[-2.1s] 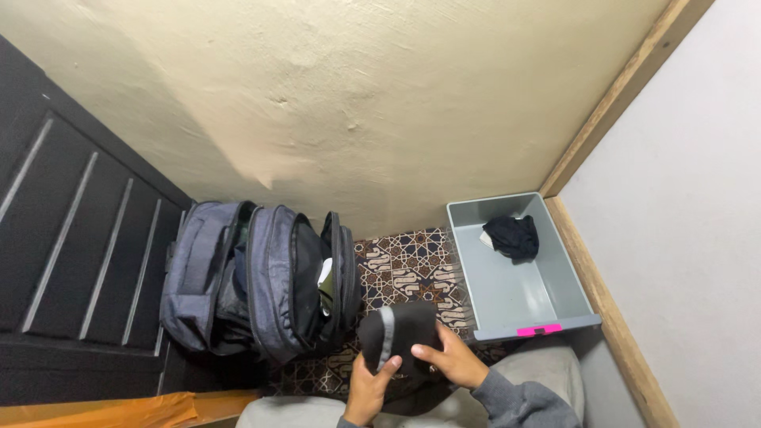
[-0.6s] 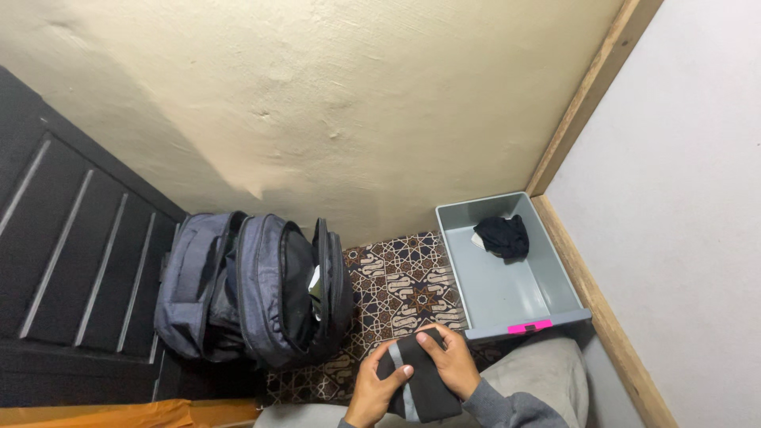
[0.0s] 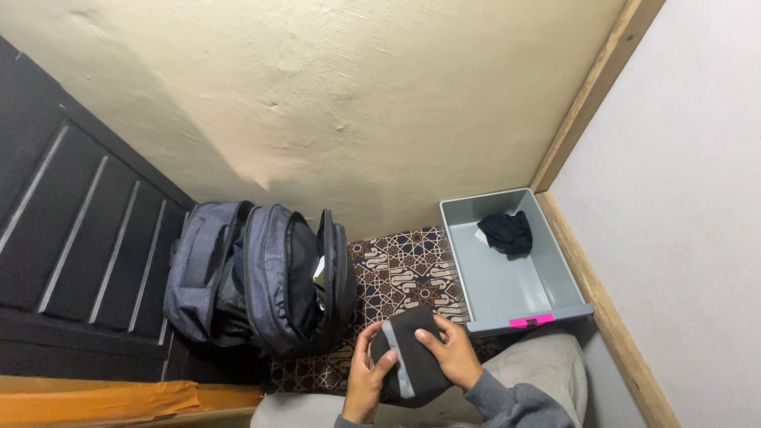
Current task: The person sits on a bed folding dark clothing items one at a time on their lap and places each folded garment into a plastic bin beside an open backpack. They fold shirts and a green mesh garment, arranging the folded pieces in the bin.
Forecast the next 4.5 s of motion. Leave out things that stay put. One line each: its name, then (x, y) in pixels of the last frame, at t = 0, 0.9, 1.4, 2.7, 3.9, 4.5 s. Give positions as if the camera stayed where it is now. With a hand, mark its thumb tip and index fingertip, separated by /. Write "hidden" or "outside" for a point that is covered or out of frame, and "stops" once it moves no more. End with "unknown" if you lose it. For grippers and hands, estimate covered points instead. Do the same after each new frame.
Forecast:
black cap with grey stripe: (410, 353) (396, 333) (405, 330) (414, 358) (426, 343) (405, 364)
left hand: (396, 353)/(384, 326) (393, 354)/(390, 338) (405, 358)/(394, 335) (402, 355)/(394, 332) (407, 387)/(418, 383) (395, 326)/(396, 314)
right hand: (419, 334)/(415, 324) (414, 348)/(411, 331) (423, 345)/(420, 325) (415, 337)/(410, 331) (443, 297)/(430, 296) (409, 333)/(401, 326)

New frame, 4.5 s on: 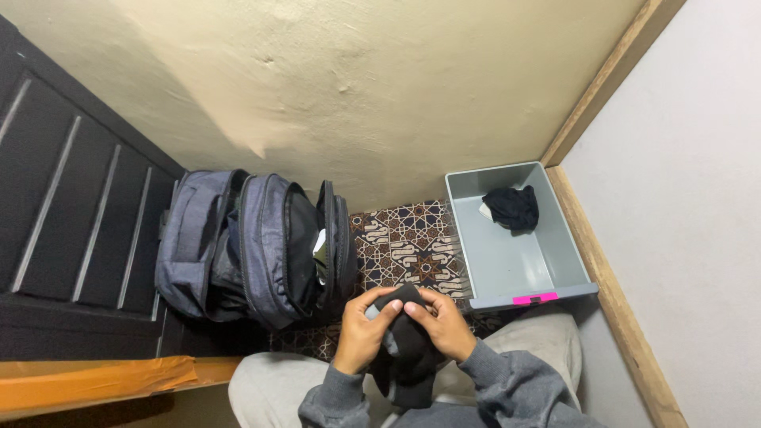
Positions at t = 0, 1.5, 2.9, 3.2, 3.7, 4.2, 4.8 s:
black cap with grey stripe: (405, 339) (410, 307) (403, 329) (404, 318) (403, 299) (397, 311) (392, 300)
left hand: (397, 302)/(397, 290) (409, 332)/(410, 317) (382, 305)/(384, 294) (385, 306)/(385, 286) (385, 303)/(386, 285) (387, 294)/(380, 283) (380, 290)/(372, 278)
right hand: (410, 308)/(401, 301) (417, 309)/(414, 294) (415, 316)/(408, 293) (416, 298)/(415, 279) (423, 274)/(426, 263) (402, 289)/(403, 277) (393, 313)/(392, 288)

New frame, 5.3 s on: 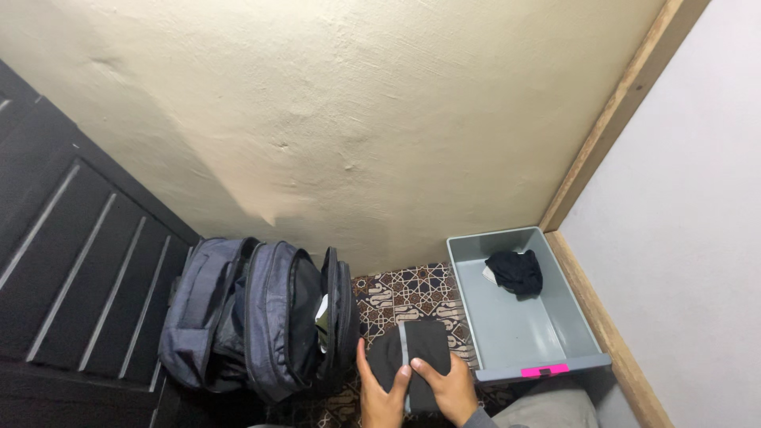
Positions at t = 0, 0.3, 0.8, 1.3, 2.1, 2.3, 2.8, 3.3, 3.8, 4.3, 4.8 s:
black cap with grey stripe: (411, 354) (423, 352) (395, 376) (416, 380) (411, 376) (411, 374) (414, 385) (413, 385) (417, 407) (417, 407) (415, 394)
left hand: (410, 372)/(363, 342) (419, 401)/(424, 359) (360, 356)/(354, 344) (411, 361)/(410, 359) (406, 370)/(404, 364) (410, 380)/(406, 370) (415, 403)/(408, 384) (413, 397)/(408, 380) (395, 389)/(402, 383) (389, 415)/(403, 365) (408, 396)/(391, 354)
right hand: (417, 364)/(422, 356) (435, 351)/(423, 349) (432, 407)/(418, 375) (413, 368)/(406, 349) (416, 380)/(412, 358) (415, 380)/(411, 367) (420, 391)/(416, 368) (426, 390)/(418, 370) (434, 385)/(424, 360) (426, 398)/(418, 371) (426, 377)/(424, 353)

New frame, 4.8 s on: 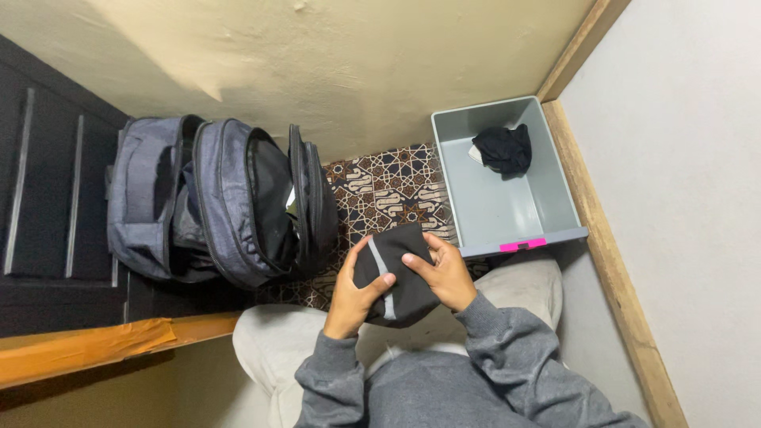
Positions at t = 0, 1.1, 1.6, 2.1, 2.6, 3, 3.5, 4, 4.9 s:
black cap with grey stripe: (396, 273) (397, 253) (422, 247) (439, 236) (448, 219) (467, 200) (472, 173) (463, 174) (463, 159)
left hand: (389, 276)/(371, 240) (391, 265)/(382, 247) (413, 268)/(399, 242) (419, 244)/(400, 212) (432, 241)/(425, 226) (443, 224)/(438, 222) (457, 193)/(439, 183) (459, 216)/(438, 192) (453, 227)/(443, 205)
right hand: (407, 258)/(405, 237) (408, 269)/(409, 241) (430, 255)/(430, 243) (451, 259)/(447, 241) (456, 253)/(461, 231) (474, 227)/(480, 207) (475, 195)/(482, 177) (465, 189)/(470, 169) (445, 184)/(442, 172)

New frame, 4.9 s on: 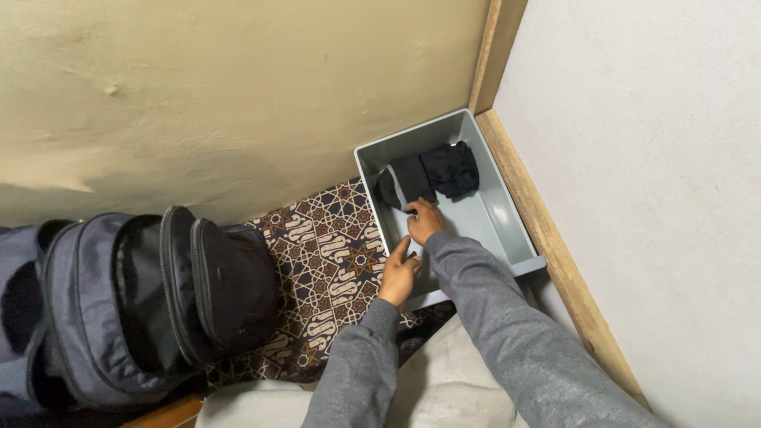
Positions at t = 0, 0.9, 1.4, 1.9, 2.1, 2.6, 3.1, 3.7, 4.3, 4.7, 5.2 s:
olive green mesh cap: (142, 346) (142, 346) (142, 346) (142, 346) (142, 346) (142, 346) (142, 346) (148, 347) (242, 391) (341, 364) (351, 393)
blue-grey backpack: (117, 307) (117, 307) (117, 307) (117, 307) (117, 307) (132, 302) (138, 300) (136, 299) (75, 344) stops
left hand: (420, 255)/(409, 230) (413, 250)/(395, 225) (362, 272)/(347, 243) (263, 317)/(230, 301) (270, 319)/(234, 305) (291, 311)/(289, 301) (242, 293)/(214, 277) (243, 291)/(235, 284) (291, 349)/(315, 324) (374, 321)/(361, 298) (349, 336)/(347, 295)
right hand: (405, 209)/(399, 196) (432, 240)/(438, 213) (400, 263)/(406, 229) (337, 305)/(339, 266) (315, 311)/(315, 277) (307, 308)/(305, 282) (304, 289)/(314, 288) (309, 290)/(317, 283) (344, 282)/(339, 256) (384, 312)/(379, 302) (396, 303)/(385, 305)

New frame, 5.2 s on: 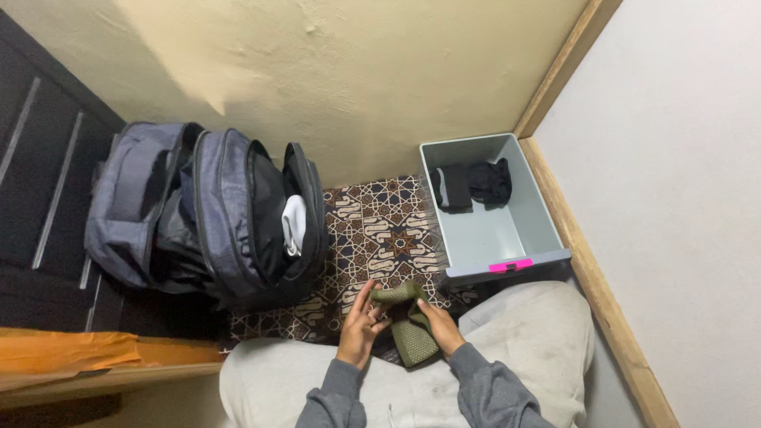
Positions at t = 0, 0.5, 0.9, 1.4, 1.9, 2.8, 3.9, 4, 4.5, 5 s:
olive green mesh cap: (408, 326) (387, 334) (387, 331) (379, 335) (387, 336) (379, 343) (377, 325) (378, 325) (388, 323) (386, 312)
left hand: (375, 310)/(374, 276) (363, 299)/(373, 297) (348, 300)/(371, 294) (339, 303)/(376, 295) (382, 321)/(385, 304) (366, 331)/(370, 338) (367, 320)/(368, 312) (369, 320)/(371, 311) (388, 334)/(387, 318) (389, 333)/(391, 323)
right hand: (417, 293)/(402, 297) (395, 325)/(400, 298) (398, 310)/(389, 314) (399, 303)/(394, 306) (393, 325)/(390, 310) (406, 311)/(391, 321) (403, 311)/(400, 311) (408, 304)/(405, 309) (400, 312)/(398, 305) (397, 320)/(398, 303)

